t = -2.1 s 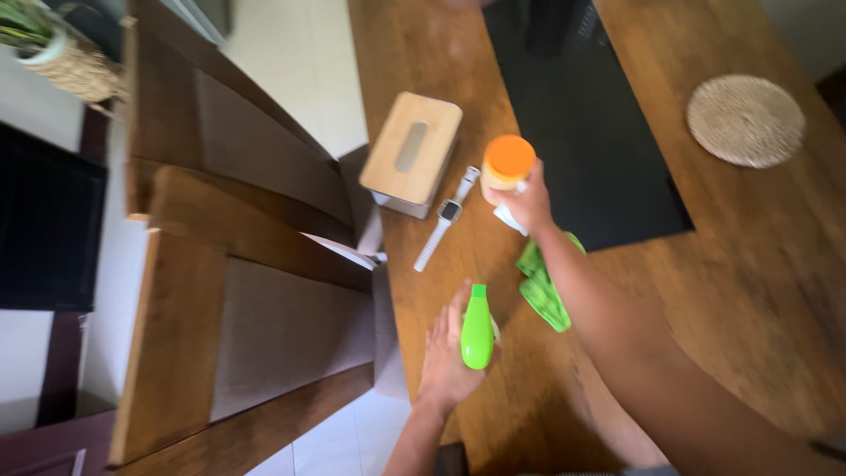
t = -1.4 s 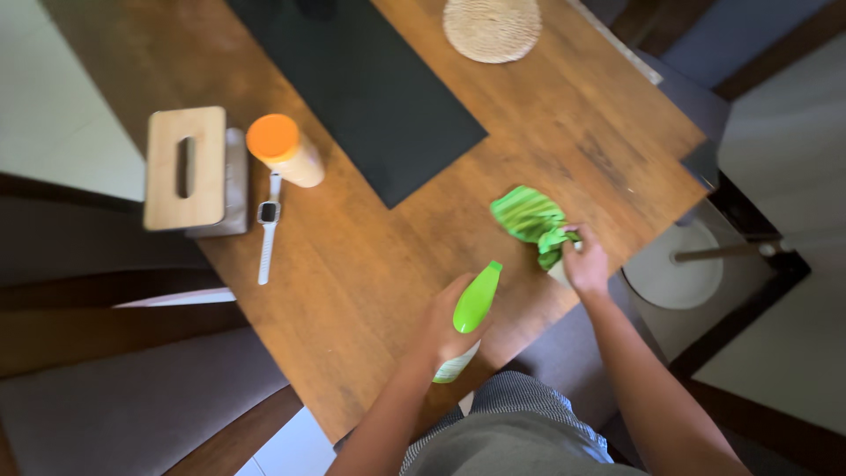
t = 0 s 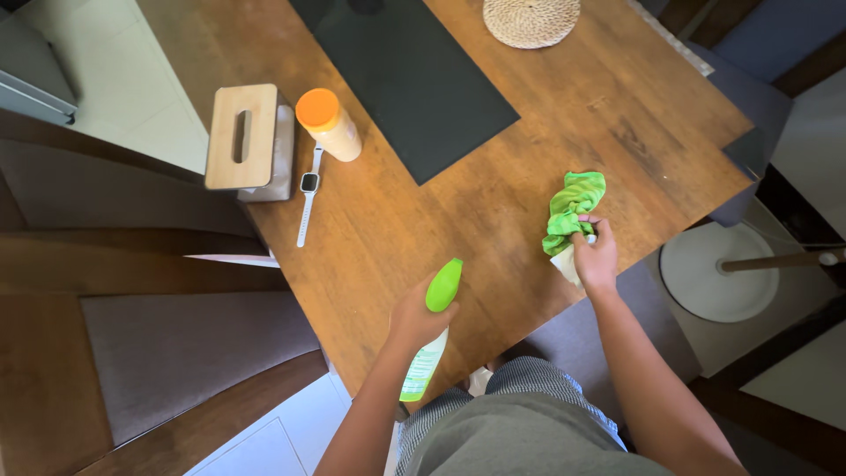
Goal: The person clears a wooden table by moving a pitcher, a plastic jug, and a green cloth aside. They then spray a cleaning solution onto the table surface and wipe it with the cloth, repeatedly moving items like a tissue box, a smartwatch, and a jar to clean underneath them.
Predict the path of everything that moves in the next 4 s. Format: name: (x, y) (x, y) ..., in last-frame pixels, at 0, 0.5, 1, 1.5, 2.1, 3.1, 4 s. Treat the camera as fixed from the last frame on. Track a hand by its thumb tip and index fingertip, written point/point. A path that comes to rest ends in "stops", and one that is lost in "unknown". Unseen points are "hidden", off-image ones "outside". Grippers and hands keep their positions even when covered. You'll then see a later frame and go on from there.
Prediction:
green and white spray bottle: (431, 331) (419, 339) (480, 310) (433, 291) (431, 286) (419, 273) (501, 240)
green striped cloth: (572, 209) (532, 208) (574, 210) (525, 244) (533, 241) (428, 208) (637, 164)
crumpled white tissue: (567, 263) (541, 256) (585, 263) (555, 269) (449, 237) (452, 225) (537, 210)
left hand: (455, 304)/(449, 279) (444, 313)/(441, 287) (508, 293)/(508, 256) (456, 270)/(450, 239) (456, 269)/(441, 235) (441, 258)/(434, 232) (520, 240)/(526, 217)
right hand: (575, 232)/(580, 219) (546, 224)/(552, 211) (596, 233)/(602, 220) (540, 242)/(557, 213) (453, 237)/(450, 215) (440, 258)/(448, 232) (620, 198)/(641, 165)

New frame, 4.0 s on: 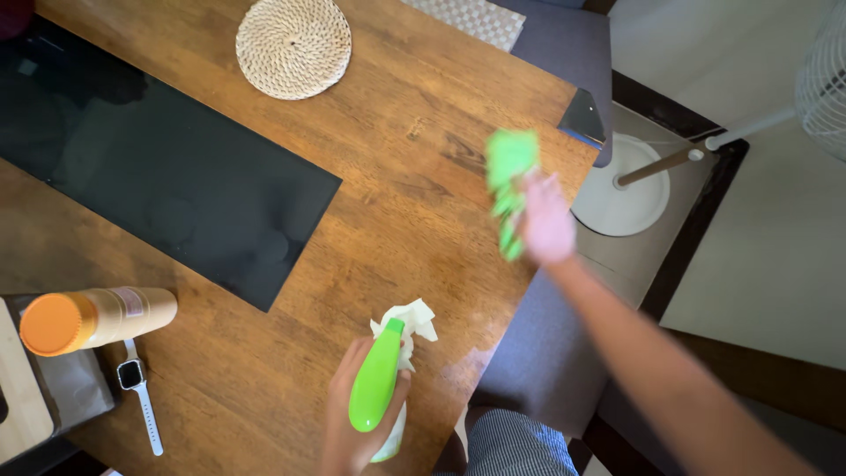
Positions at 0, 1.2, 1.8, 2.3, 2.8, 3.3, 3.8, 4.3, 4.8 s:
green and white spray bottle: (379, 394) (364, 374) (338, 415) (398, 426) outside outside outside outside (254, 377)
green striped cloth: (510, 182) (405, 201) (295, 307) (485, 198) (307, 461) (319, 427) outside outside (320, 225)
crumpled white tissue: (410, 324) (395, 305) (355, 333) (412, 342) outside outside outside outside (258, 297)
left hand: (404, 375)/(399, 344) (390, 359)/(385, 325) (361, 381)/(347, 354) (420, 391)/(403, 368) outside outside outside outside (266, 346)/(246, 323)
right hand: (514, 214)/(517, 175) (436, 211)/(435, 190) (333, 326)/(316, 297) (473, 230)/(484, 195) outside/(358, 461) (351, 424)/(339, 387) (310, 474)/(291, 438) outside/(286, 460) (328, 261)/(321, 225)

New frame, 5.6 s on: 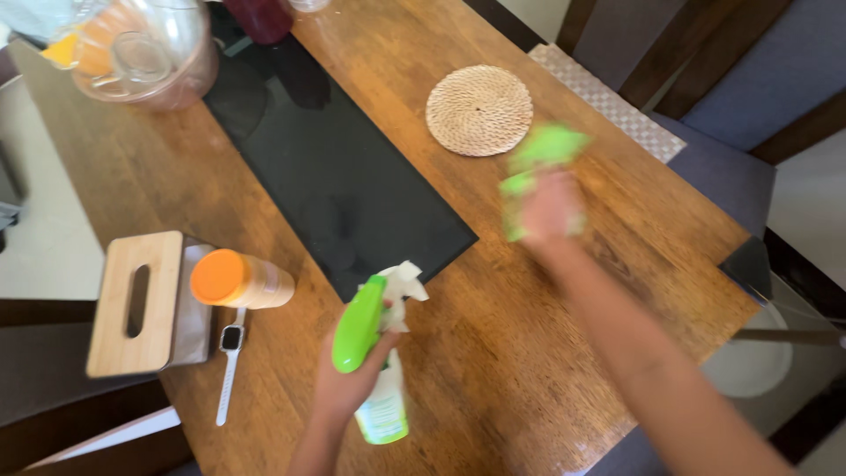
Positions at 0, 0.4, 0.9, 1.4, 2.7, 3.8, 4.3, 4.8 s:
green and white spray bottle: (370, 360) (383, 335) (494, 289) (469, 337) outside (415, 412) (420, 399) (359, 403)
green striped cloth: (539, 172) (466, 234) (516, 179) (554, 250) (389, 293) (501, 364) (575, 190) (418, 442)
crumpled white tissue: (402, 288) (423, 275) (549, 232) (518, 297) (186, 468) (475, 353) (464, 340) (365, 313)
left hand: (395, 333)/(387, 303) (415, 318)/(409, 284) (526, 277)/(527, 247) (500, 339)/(503, 302) outside (441, 406)/(451, 374) (451, 394)/(447, 357) (387, 374)/(371, 345)
right hand: (518, 192)/(532, 170) (479, 260)/(486, 229) (526, 207)/(532, 168) (587, 275)/(597, 233) (364, 329)/(375, 300) (532, 414)/(525, 362) (572, 220)/(582, 186) (390, 450)/(381, 408)

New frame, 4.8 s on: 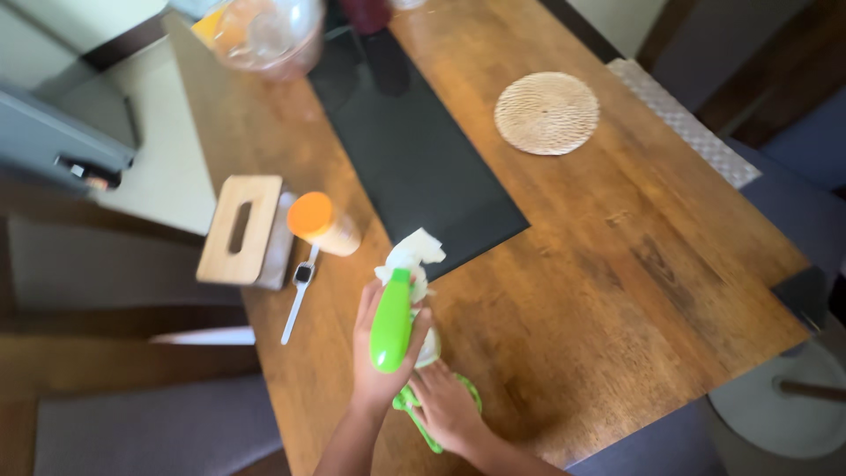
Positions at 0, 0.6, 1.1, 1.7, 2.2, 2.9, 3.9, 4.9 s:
green and white spray bottle: (399, 331) (354, 343) (357, 344) (368, 327) (388, 309) (334, 348) (395, 197) (462, 96)
green striped cloth: (436, 405) (405, 339) (405, 339) (405, 339) (405, 339) (405, 339) (555, 132) (544, 88)
crumpled white tissue: (415, 255) (361, 271) (363, 316) (382, 292) (409, 247) (360, 279) (424, 145) (491, 47)
round woven mat: (546, 114) (546, 114) (541, 116) (541, 120) (640, 241) (646, 247) stops
left hand: (427, 312)/(416, 284) (378, 324)/(362, 295) (377, 333)/(363, 310) (391, 323)/(379, 300) (411, 297)/(404, 265) (361, 330)/(355, 301) (414, 191)/(413, 165) (479, 87)/(479, 65)
right hand: (410, 403)/(408, 362) (510, 201)/(534, 206) (532, 147)/(587, 158) (570, 155)/(596, 149) (678, 264)/(722, 259) (426, 297)/(441, 270) (533, 152)/(534, 129) (525, 102)/(537, 79)

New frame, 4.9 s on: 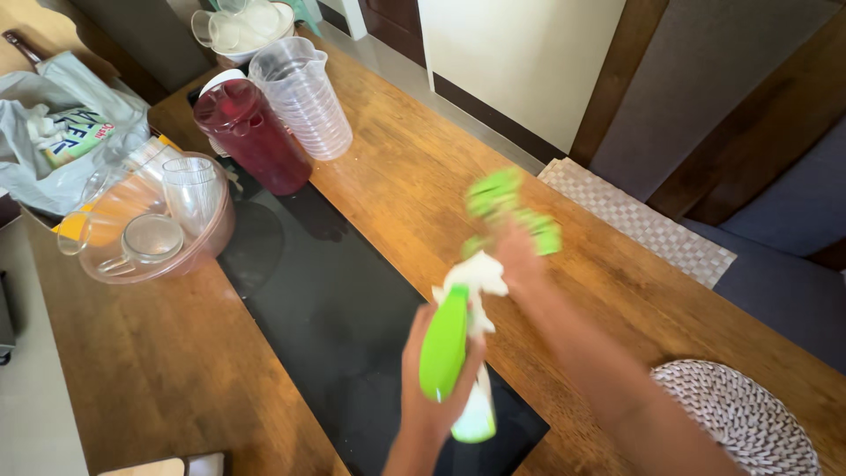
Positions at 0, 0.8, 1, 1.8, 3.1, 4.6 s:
green and white spray bottle: (455, 364) outside outside outside outside outside
green striped cloth: (508, 214) (341, 423) (410, 374) (360, 439) stops
jar with orange lid: outside outside outside outside outside (615, 459)
crumpled white tissue: (476, 282) outside outside outside outside outside
left hand: (475, 344)/(466, 309) outside outside outside outside outside
right hand: (498, 246)/(503, 217) (331, 475)/(319, 439) (398, 425)/(391, 390) outside outside outside

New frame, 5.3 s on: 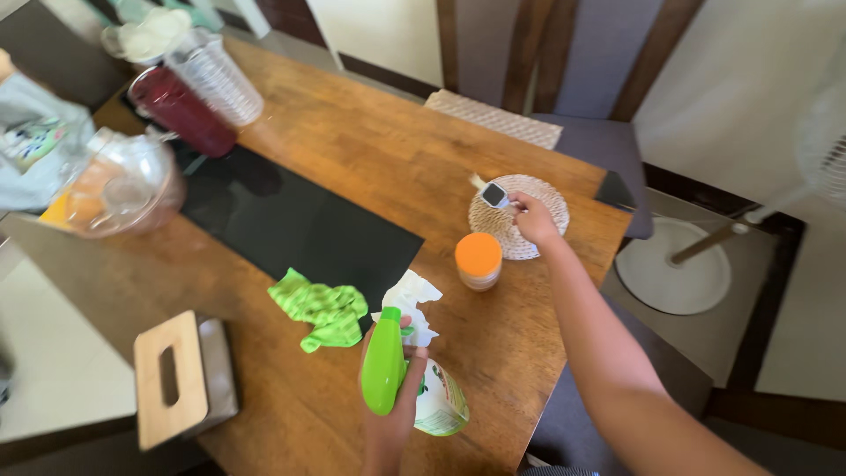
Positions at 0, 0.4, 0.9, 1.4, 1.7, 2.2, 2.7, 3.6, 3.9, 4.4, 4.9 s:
green and white spray bottle: (407, 376) (372, 412) outside outside outside outside outside outside outside outside (9, 220)
crumpled white tissue: (411, 299) (369, 326) outside outside outside outside outside outside outside outside (20, 198)
smartwatch with white strap: (493, 196) (445, 193) stops
left hand: (422, 352)/(405, 321) (389, 381)/(370, 352) outside outside outside outside outside outside outside outside (4, 223)/(26, 210)
right hand: (512, 214)/(505, 201) (518, 214)/(523, 200) (275, 366)/(266, 354) outside outside outside outside outside outside outside/(8, 210) (37, 219)/(62, 213)

